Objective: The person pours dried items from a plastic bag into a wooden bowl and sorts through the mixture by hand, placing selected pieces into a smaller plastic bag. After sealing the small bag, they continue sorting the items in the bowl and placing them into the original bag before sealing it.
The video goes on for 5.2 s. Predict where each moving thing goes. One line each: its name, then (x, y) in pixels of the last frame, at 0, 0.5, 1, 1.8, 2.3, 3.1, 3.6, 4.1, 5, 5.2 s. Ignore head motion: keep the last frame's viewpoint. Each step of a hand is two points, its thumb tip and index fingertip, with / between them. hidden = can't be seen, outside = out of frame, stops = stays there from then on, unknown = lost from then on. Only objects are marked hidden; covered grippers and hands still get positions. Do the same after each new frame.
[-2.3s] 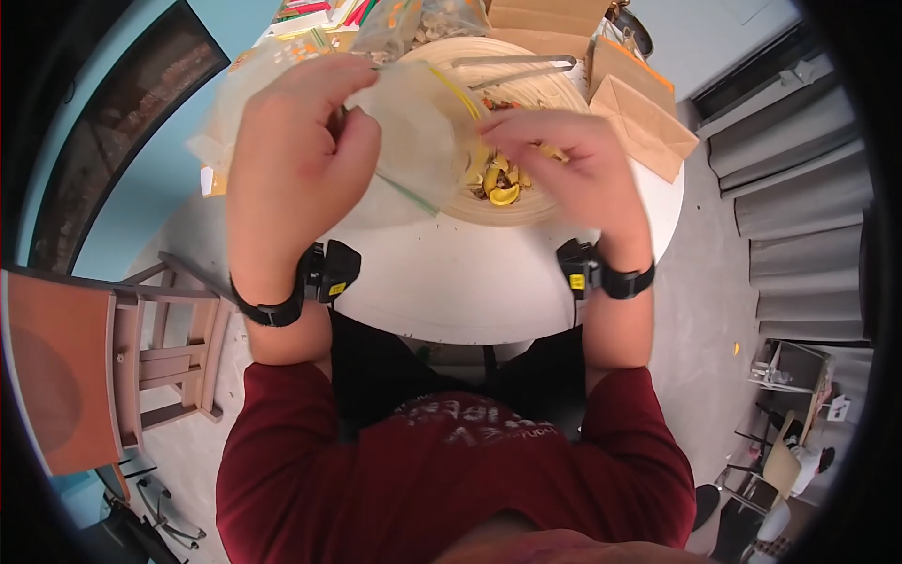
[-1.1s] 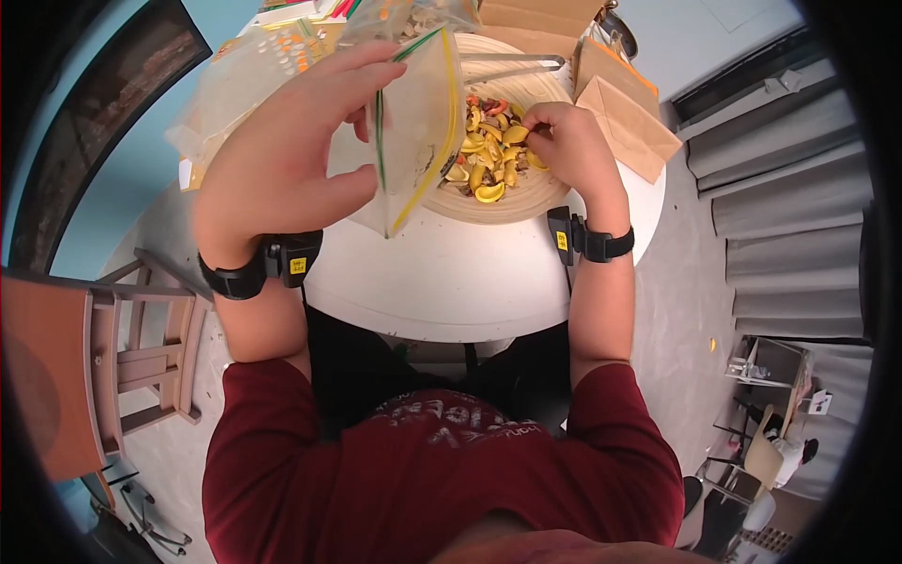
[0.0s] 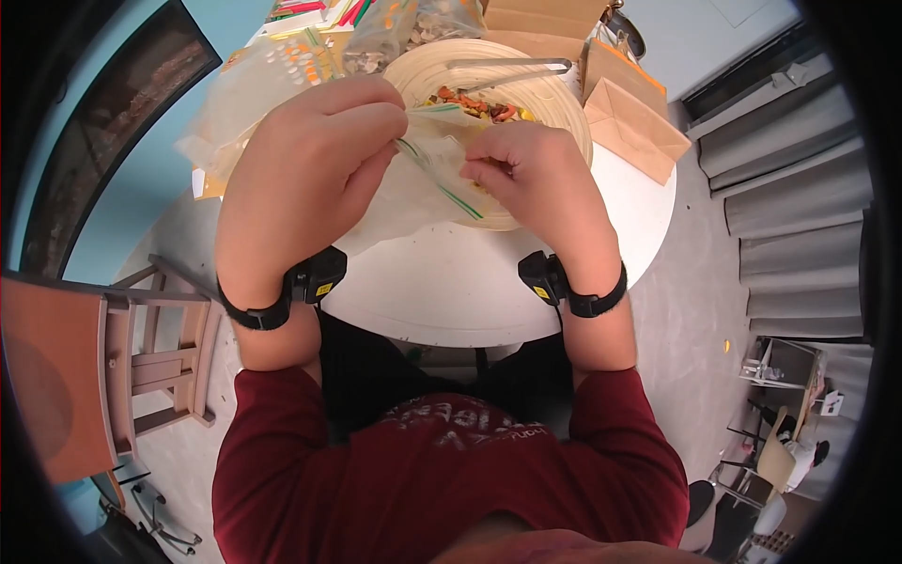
clear zip bag with green and yellow seal: (420, 176) (426, 167) (382, 124) (428, 129) (392, 116) (400, 116) (383, 116) (346, 94) (439, 141) (437, 141)
left hand: (390, 145)/(387, 132) (396, 185)/(374, 163) (350, 143)/(328, 112) (410, 151)/(380, 111) (381, 136)/(330, 97) (398, 123)/(349, 93) (376, 117)/(319, 92) (350, 95)/(278, 92) (448, 168)/(424, 94) (447, 169)/(434, 87)
right hand: (472, 169)/(477, 156) (515, 142)/(507, 115) (550, 156)/(547, 146) (541, 118)/(539, 106) (532, 145)/(529, 132) (543, 111)/(526, 88) (530, 139)/(513, 130) (522, 142)/(503, 122) (520, 143)/(514, 131) (523, 138)/(516, 127)

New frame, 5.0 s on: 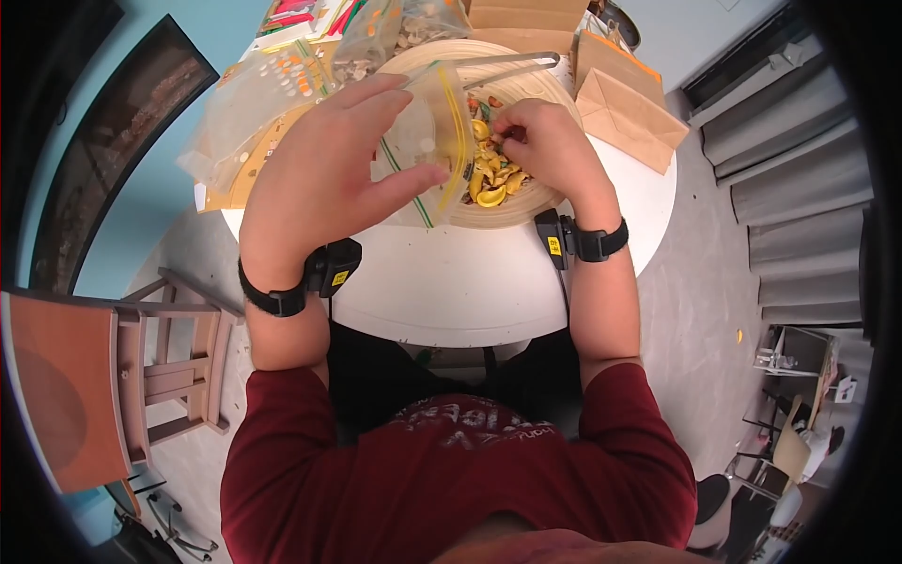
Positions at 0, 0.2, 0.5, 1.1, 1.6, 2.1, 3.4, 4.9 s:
clear zip bag with green and yellow seal: (420, 144) (418, 145) (423, 148) (397, 140) (410, 141) (403, 133) (352, 119) (404, 141)
small reddish dried piece: hidden (501, 135) (504, 97) hidden hidden hidden hidden hidden
red-orange dried slice: hidden hidden hidden (505, 133) (514, 85) hidden hidden hidden
left hand: (430, 170)/(403, 99) (429, 171)/(412, 92) (436, 188)/(423, 94) (399, 197)/(375, 86) (415, 187)/(394, 97) (405, 177)/(383, 91) (355, 147)/(326, 78) (403, 169)/(377, 120)
right hand: (511, 140)/(503, 128) (513, 135)/(505, 125) (513, 107)/(508, 91) (517, 137)/(508, 128) (515, 104)/(517, 99) (499, 145)/(487, 119) (468, 188)/(454, 157) (493, 113)/(486, 97)

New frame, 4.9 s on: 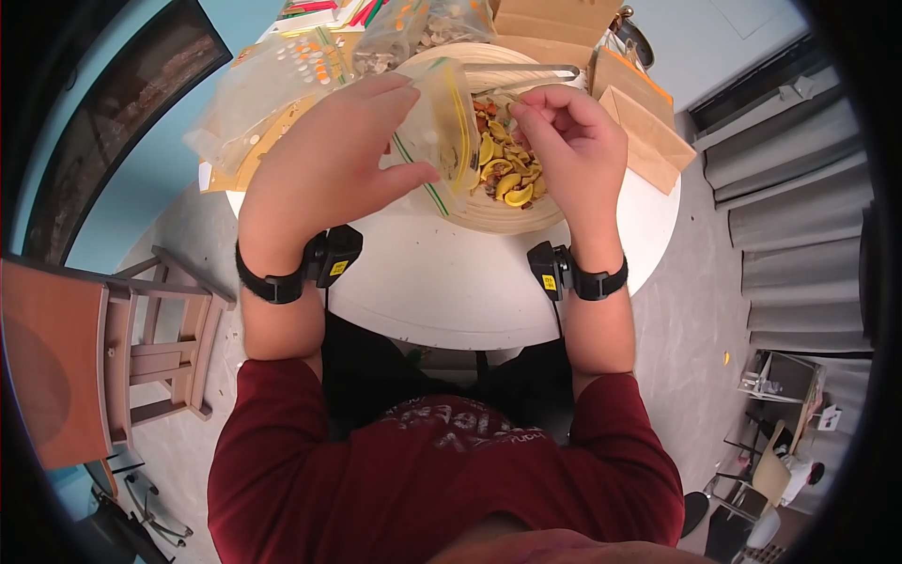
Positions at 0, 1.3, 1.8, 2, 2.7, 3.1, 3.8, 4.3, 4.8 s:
clear zip bag with green and yellow seal: (430, 138) (403, 115) (404, 115) (404, 114) (414, 120) (432, 135) (431, 143) (372, 103) (397, 109)
left hand: (426, 166)/(406, 114) (392, 143)/(384, 67) (395, 142)/(384, 69) (395, 144)/(386, 71) (405, 147)/(392, 84) (428, 166)/(414, 104) (424, 174)/(426, 90) (369, 122)/(340, 57) (385, 134)/(372, 59)
right hand: (518, 121)/(512, 104) (476, 170)/(464, 159) (487, 164)/(474, 159) (489, 162)/(475, 157) (491, 139)/(482, 117) (486, 133)/(483, 106) (467, 143)/(465, 116) (462, 179)/(448, 160) (479, 151)/(484, 143)

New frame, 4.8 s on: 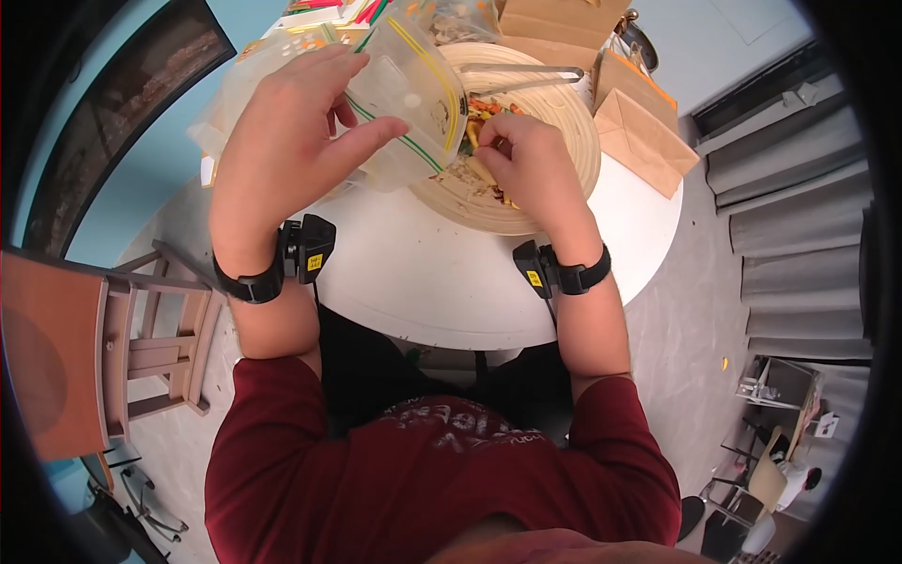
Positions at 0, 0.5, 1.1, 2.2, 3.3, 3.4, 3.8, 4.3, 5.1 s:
clear zip bag with green and yellow seal: (402, 107) (435, 125) (384, 97) (402, 108) (445, 137) (440, 134) (418, 118) (386, 93) (435, 128)
yellow dried citrus slice: (475, 134) (495, 100) hidden hidden hidden hidden hidden hidden hidden
left hand: (389, 131)/(378, 56) (430, 151)/(421, 78) (374, 120)/(359, 52) (400, 130)/(375, 71) (455, 169)/(452, 105) (452, 169)/(449, 102) (417, 134)/(400, 70) (385, 104)/(348, 53) (439, 150)/(425, 85)
right hand: (483, 151)/(488, 143) (494, 131)/(499, 125) (498, 139)/(489, 125) (486, 154)/(484, 146) (471, 141)/(462, 130) (472, 140)/(463, 128) (507, 118)/(492, 106) (482, 161)/(472, 144) (521, 109)/(517, 94)

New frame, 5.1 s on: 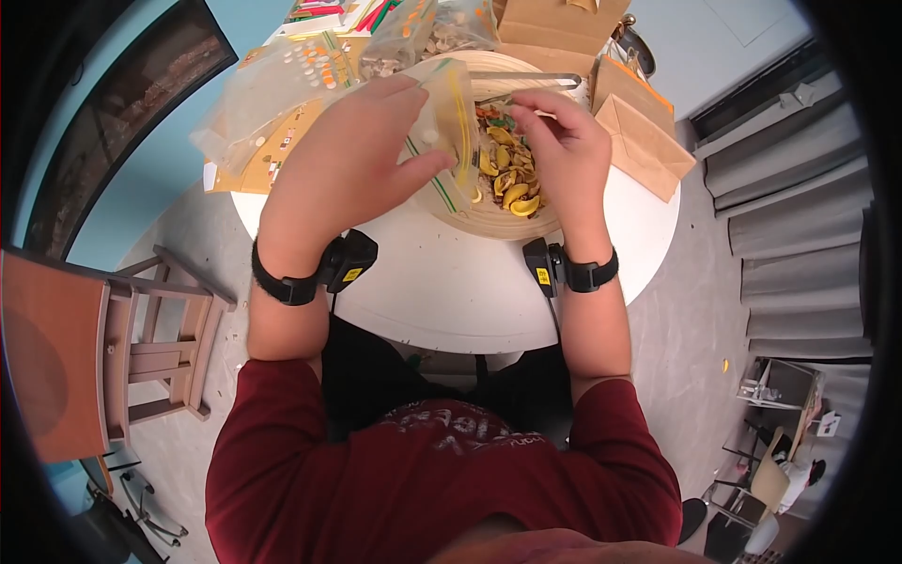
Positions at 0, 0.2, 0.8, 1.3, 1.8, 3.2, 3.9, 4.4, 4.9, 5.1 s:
clear zip bag with green and yellow seal: (437, 135) (442, 142) (399, 111) (437, 127) (483, 147) (478, 105) (465, 98) (458, 98) (440, 109) (429, 119)
yellow dried citrus slice: hidden hidden hidden (500, 118) (483, 136) (507, 135) (517, 147) (512, 150) (530, 125) (544, 115)
left hand: (440, 157)/(427, 94) (450, 160)/(428, 113) (403, 131)/(376, 79) (438, 159)/(426, 90) (481, 150)/(487, 116) (503, 156)/(499, 128) (508, 168)/(511, 136) (505, 172)/(501, 149) (495, 177)/(491, 150) (487, 184)/(467, 167)
right hand: (520, 116)/(516, 101) (493, 128)/(477, 112) (491, 164)/(480, 150) (501, 129)/(499, 118) (492, 145)/(489, 138) (521, 141)/(516, 123) (539, 129)/(530, 175) (529, 134)/(524, 190) (531, 124)/(521, 153) (548, 116)/(528, 128)

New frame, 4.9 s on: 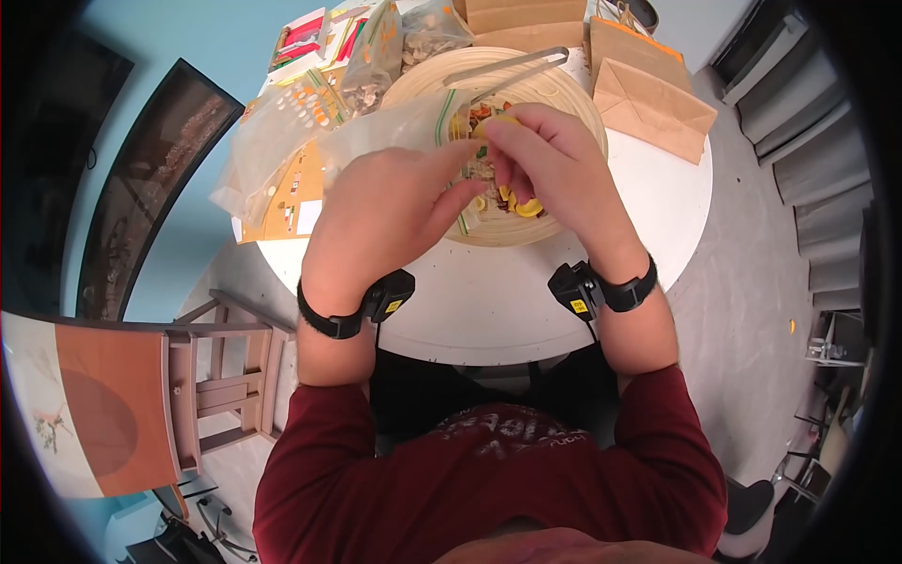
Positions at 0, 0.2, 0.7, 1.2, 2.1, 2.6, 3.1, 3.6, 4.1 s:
clear zip bag with green and yellow seal: (397, 134) (396, 144) (400, 134) (343, 145) (288, 170) (297, 170) (300, 172) (314, 167) (341, 163)
yellow dried citrus slice: (493, 124) (508, 108) (510, 84) hidden hidden hidden hidden hidden hidden
left hand: (472, 189)/(463, 161) (471, 196)/(449, 182) (419, 167)/(401, 175) (315, 159)/(303, 173) (263, 184)/(262, 190) (271, 168)/(272, 170) (275, 171)/(279, 172) (287, 167)/(291, 166) (319, 158)/(320, 153)
right hand: (493, 123)/(493, 157) (511, 108)/(496, 127) (534, 101)/(510, 86) (587, 107)/(587, 116) (510, 131)/(497, 120) (475, 114)/(465, 103) (477, 126)/(467, 112) (489, 114)/(486, 109) (388, 112)/(378, 101)

